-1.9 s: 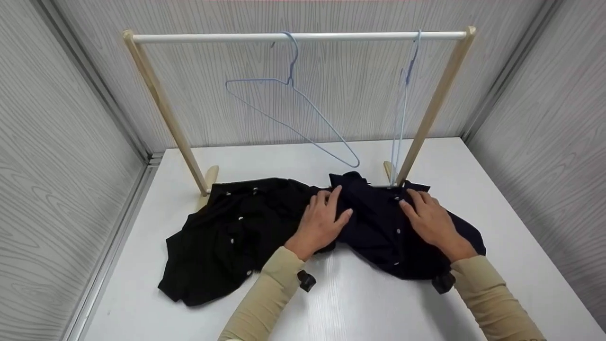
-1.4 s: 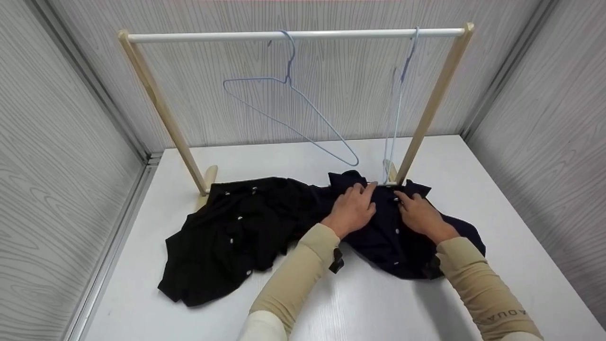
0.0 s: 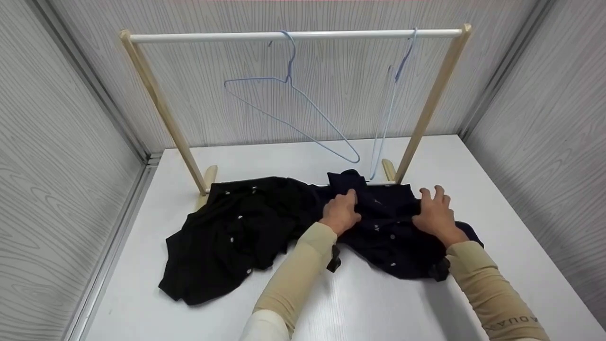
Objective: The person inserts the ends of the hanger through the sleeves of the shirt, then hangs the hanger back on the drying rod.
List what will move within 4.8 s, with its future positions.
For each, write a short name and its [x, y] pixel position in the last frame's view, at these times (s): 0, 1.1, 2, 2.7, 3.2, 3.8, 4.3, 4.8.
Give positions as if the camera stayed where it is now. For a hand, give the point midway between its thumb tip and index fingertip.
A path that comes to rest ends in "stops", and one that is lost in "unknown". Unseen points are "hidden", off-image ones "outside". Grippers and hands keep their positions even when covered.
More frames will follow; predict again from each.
light blue wire hanger: [389, 105] [389, 105] [389, 105] [389, 105] [389, 105] [396, 107] [392, 104] [404, 97]
left hand: [352, 205] [334, 190] [310, 195] [315, 194] [315, 196] [316, 198] stops
right hand: [415, 201] [425, 187] [396, 192] [401, 178] [402, 138] [386, 129] [394, 134] [404, 134]

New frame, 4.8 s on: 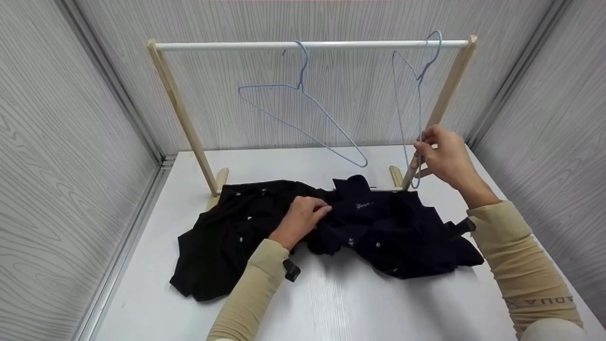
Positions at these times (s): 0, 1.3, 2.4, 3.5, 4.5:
light blue wire hanger: [411, 104] [442, 141] [433, 175] [407, 209] [390, 206]
left hand: [327, 203] [330, 202] [327, 200] [330, 197] [360, 184]
right hand: [411, 140] [457, 182] [488, 199] [462, 206] [449, 206]

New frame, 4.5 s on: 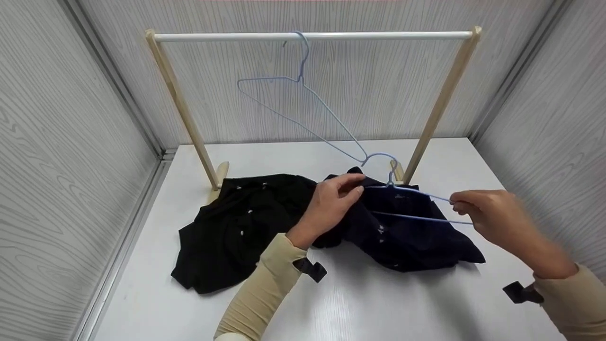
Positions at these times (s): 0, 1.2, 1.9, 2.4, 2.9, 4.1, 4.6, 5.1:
light blue wire hanger: [391, 201] [377, 200] [373, 199] [373, 202] [371, 204] [355, 203] stops
right hand: [450, 201] [437, 194] [426, 222] [416, 231] [423, 230] [447, 212] [455, 207] [459, 205]

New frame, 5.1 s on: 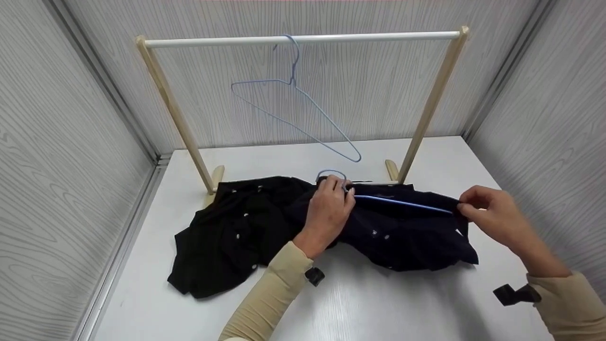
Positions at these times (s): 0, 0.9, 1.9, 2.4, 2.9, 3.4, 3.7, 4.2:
navy blue shirt: [392, 228] [392, 230] [398, 230] [403, 229] [403, 223] [408, 220] [411, 218] [417, 216]
light blue wire hanger: [351, 203] [383, 206] [407, 203] [415, 201] [409, 192] [415, 189] [427, 188] [441, 183]
left hand: [347, 182] [378, 189] [371, 189] [355, 186] [352, 177] [352, 174] [345, 179] [340, 168]
right hand: [453, 202] [397, 200] [416, 197] [427, 195] [436, 180] [445, 187] [460, 185] [473, 181]

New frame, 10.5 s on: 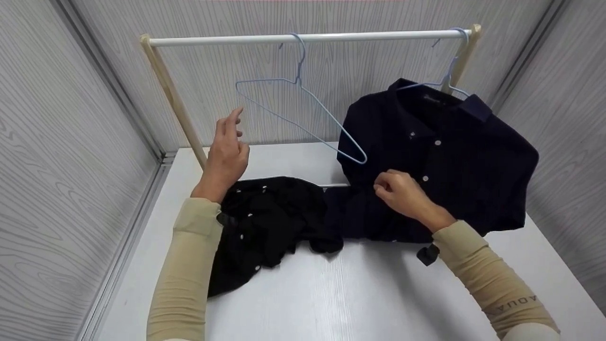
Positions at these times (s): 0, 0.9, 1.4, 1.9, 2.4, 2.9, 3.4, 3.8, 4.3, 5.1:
left hand: [238, 120] [247, 178] [260, 194] [244, 193] [230, 201] [230, 194] [230, 179] [237, 190] [253, 211] [254, 213]
right hand: [372, 184] [325, 197] [305, 196] [298, 193] [301, 193] [311, 182] [325, 177] [333, 184] [332, 200] [354, 177]

